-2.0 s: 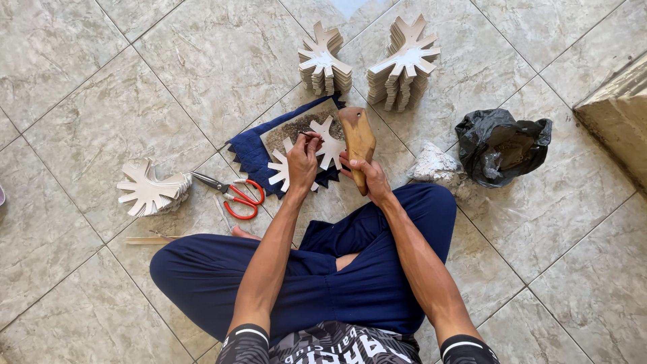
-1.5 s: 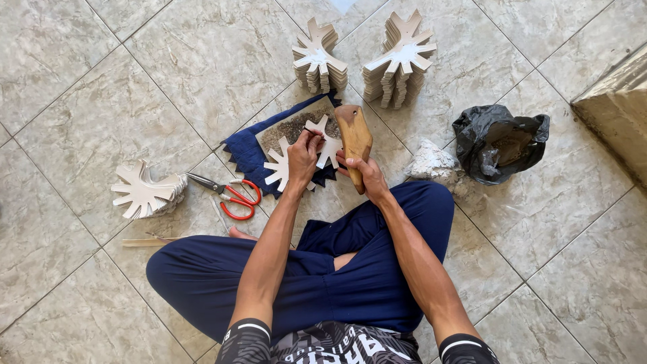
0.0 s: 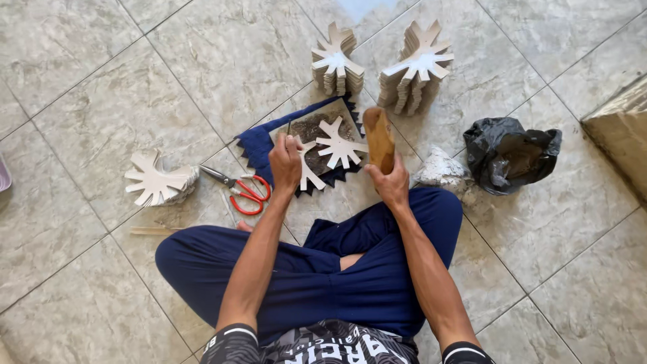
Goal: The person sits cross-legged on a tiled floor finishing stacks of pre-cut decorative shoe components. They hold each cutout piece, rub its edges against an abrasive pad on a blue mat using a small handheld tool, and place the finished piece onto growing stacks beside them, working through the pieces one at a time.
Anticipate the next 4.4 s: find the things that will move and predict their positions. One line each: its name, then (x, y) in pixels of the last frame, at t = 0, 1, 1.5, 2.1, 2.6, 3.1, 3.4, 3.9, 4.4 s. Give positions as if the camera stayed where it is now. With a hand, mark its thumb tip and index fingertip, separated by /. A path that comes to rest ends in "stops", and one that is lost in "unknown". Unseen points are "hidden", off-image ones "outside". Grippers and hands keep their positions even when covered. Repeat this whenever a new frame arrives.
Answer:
wooden shoe last: (380, 140) (390, 138) (388, 143) (377, 142) (381, 134) (353, 175) (350, 178) (387, 140) (366, 143)
thin metal punch: (289, 131) (290, 123) (291, 118) (291, 109) (146, 180) (162, 172) (147, 172) (292, 145) (283, 170)
cream fan-shaped cutout: (306, 169) (343, 145) (325, 102) (341, 55) stops
cream fan-shaped cutout: (154, 180) (154, 180) (154, 180) (154, 180) (154, 180) (163, 180) (150, 176) (314, 137) (299, 164)
left hand: (293, 136)/(295, 142) (341, 159)/(329, 159) (307, 122)/(297, 120) (294, 119)/(289, 113) (154, 184)/(153, 190) (176, 179)/(166, 179) (163, 174)/(152, 182) (304, 147)/(296, 141) (293, 173)/(282, 166)
right hand: (369, 166)/(386, 151) (373, 153)/(386, 149) (375, 158)/(379, 155) (366, 161)/(375, 156) (375, 157)/(380, 148) (369, 193)/(362, 163) (367, 195)/(359, 165) (377, 165)/(382, 155) (361, 170)/(363, 162)

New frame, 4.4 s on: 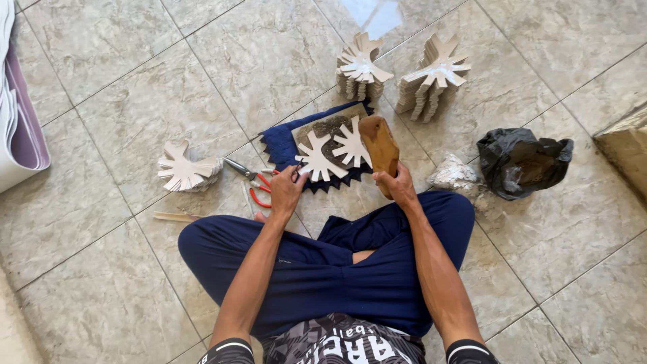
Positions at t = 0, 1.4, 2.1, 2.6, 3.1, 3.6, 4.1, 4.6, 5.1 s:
wooden shoe last: (380, 148) (377, 154) (356, 154) (358, 158) (349, 139) (359, 142) (390, 146) (381, 147) (390, 133)
thin metal punch: (299, 169) (307, 146) (300, 139) (303, 137) (311, 138) (300, 135) (339, 121) (340, 123) (352, 127)
left hand: (309, 173)/(298, 165) (313, 149)/(315, 147) (310, 144)/(312, 143) (309, 138)/(311, 136) (315, 142)/(314, 139) (308, 138)/(309, 137) (342, 125)/(343, 123) (344, 127)/(346, 126) (350, 131)/(353, 126)
right hand: (374, 173)/(377, 167) (373, 180)/(374, 167) (353, 182)/(369, 153) (354, 185)/(367, 160) (343, 172)/(360, 138) (355, 174)/(371, 149) (379, 162)/(371, 154) (372, 164)/(366, 155) (372, 154)/(402, 127)

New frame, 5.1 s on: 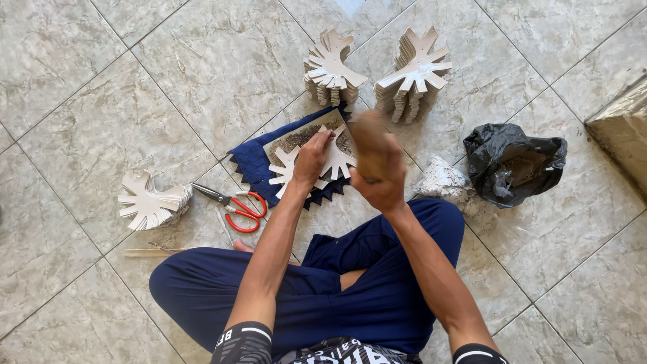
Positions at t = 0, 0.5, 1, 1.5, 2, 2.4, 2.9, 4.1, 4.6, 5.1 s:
wooden shoe last: (371, 146) (382, 141) (366, 144) (369, 137) (385, 147) (382, 140) (393, 140) (378, 149) (373, 150) (372, 150)
thin metal punch: (332, 133) (321, 140) (322, 138) (333, 143) (311, 138) (278, 178) (309, 163) (310, 63) (306, 60) (315, 67)
cream fan-shaped cutout: (288, 170) (288, 170) (288, 170) (288, 170) (288, 170) (297, 172) (330, 150) (333, 64) (332, 61) (332, 67)
left hand: (330, 138)/(333, 132) (325, 140)/(327, 138) (326, 142)/(328, 139) (332, 147)/(335, 142) (306, 133)/(313, 137) (290, 186)/(278, 184) (320, 164)/(311, 161) (317, 71)/(307, 73) (315, 69)/(307, 72) (318, 81)/(310, 76)
right hand: (353, 170)/(383, 138) (368, 167)/(378, 156) (357, 173)/(371, 154) (360, 175)/(382, 141) (372, 176)/(394, 153) (371, 165)/(385, 151) (378, 160)/(385, 155) (366, 168)/(373, 162) stops

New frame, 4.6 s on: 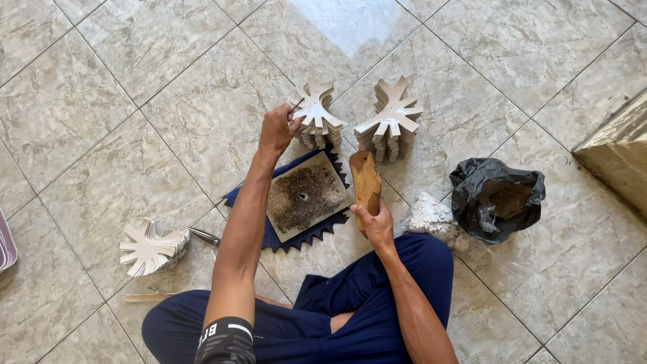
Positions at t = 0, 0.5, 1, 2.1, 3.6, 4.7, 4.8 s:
wooden shoe last: (365, 186) (363, 186) (363, 186) (355, 186) (378, 178) (366, 190) (366, 190)
thin metal punch: (295, 106) (304, 112) (294, 99) (145, 223) (311, 201) (281, 196) (280, 196)
cream fan-shaped cutout: (148, 249) (148, 249) (148, 249) (148, 249) (325, 192) (294, 214) (294, 214)
left hand: (304, 113)/(296, 116) (307, 124)/(300, 119) (301, 109)/(294, 111) (156, 227)/(153, 234) (321, 199)/(312, 201) (288, 200)/(288, 194) (287, 199)/(289, 194)
right hand: (354, 205)/(364, 197) (353, 205)/(364, 196) (352, 205)/(363, 196) (358, 210)/(363, 194) (367, 200)/(375, 191) (358, 218)/(364, 208) (357, 217)/(365, 207)

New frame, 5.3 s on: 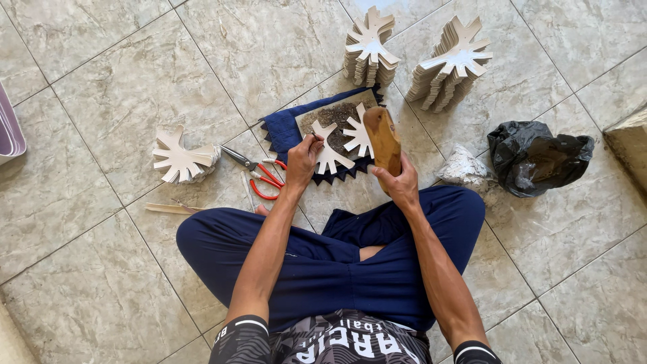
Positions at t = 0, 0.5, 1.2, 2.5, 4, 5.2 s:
wooden shoe last: (383, 143) (345, 152) (367, 150) (410, 141) (394, 128) (418, 126)
thin metal punch: (315, 134) (313, 131) (311, 125) (341, 112) (350, 107) (361, 126)
cream fan-shaped cutout: (330, 151) (323, 154) (327, 149) (348, 143) stops
left hand: (321, 140)/(320, 139) (325, 147)/(328, 140) (319, 128)/(319, 127) (345, 115)/(347, 115) (356, 112)/(357, 113) (362, 128)/(364, 124)
right hand: (373, 167)/(383, 151) (347, 181)/(362, 147) (361, 179)/(377, 152) (393, 160)/(396, 157) (380, 160)/(406, 137) (386, 161)/(405, 141)

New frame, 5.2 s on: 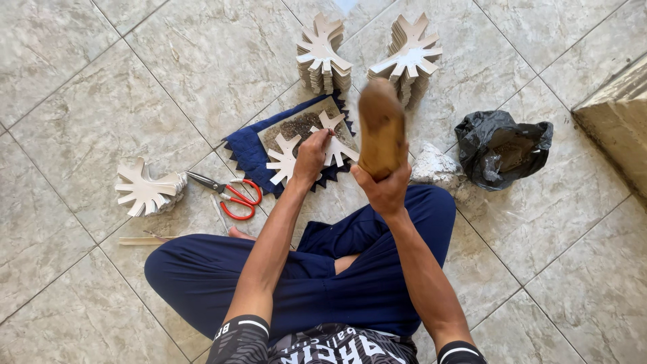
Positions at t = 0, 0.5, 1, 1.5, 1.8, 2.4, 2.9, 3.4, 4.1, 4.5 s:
wooden shoe last: (381, 129) (375, 135) (367, 133) (374, 129) (376, 129) (377, 135) (365, 139) (363, 137) (361, 136) (366, 134)
thin metal punch: (331, 132) (284, 126) (276, 167) (270, 162) (309, 151) (291, 131) (301, 50) (291, 63) (142, 180) (156, 179)
cream fan-shaped cutout: (285, 160) (285, 160) (289, 173) (291, 155) (333, 148) (320, 117) (327, 42) (327, 47) stops
left hand: (331, 134)/(333, 130) (290, 133)/(295, 140) (284, 173)/(274, 174) (283, 165)/(276, 162) (319, 153)/(311, 151) (301, 134)/(294, 127) (309, 59)/(299, 58) (295, 72)/(290, 69) (150, 181)/(147, 190) (168, 185)/(159, 187)
right hand: (353, 168)/(371, 145) (364, 163)/(384, 141) (357, 159)/(377, 138) (361, 152)/(379, 139) (363, 153)/(378, 141) (364, 155)/(375, 148) (354, 160)/(368, 147) (353, 159)/(368, 144) (362, 162)/(370, 141) (366, 159)/(374, 138)

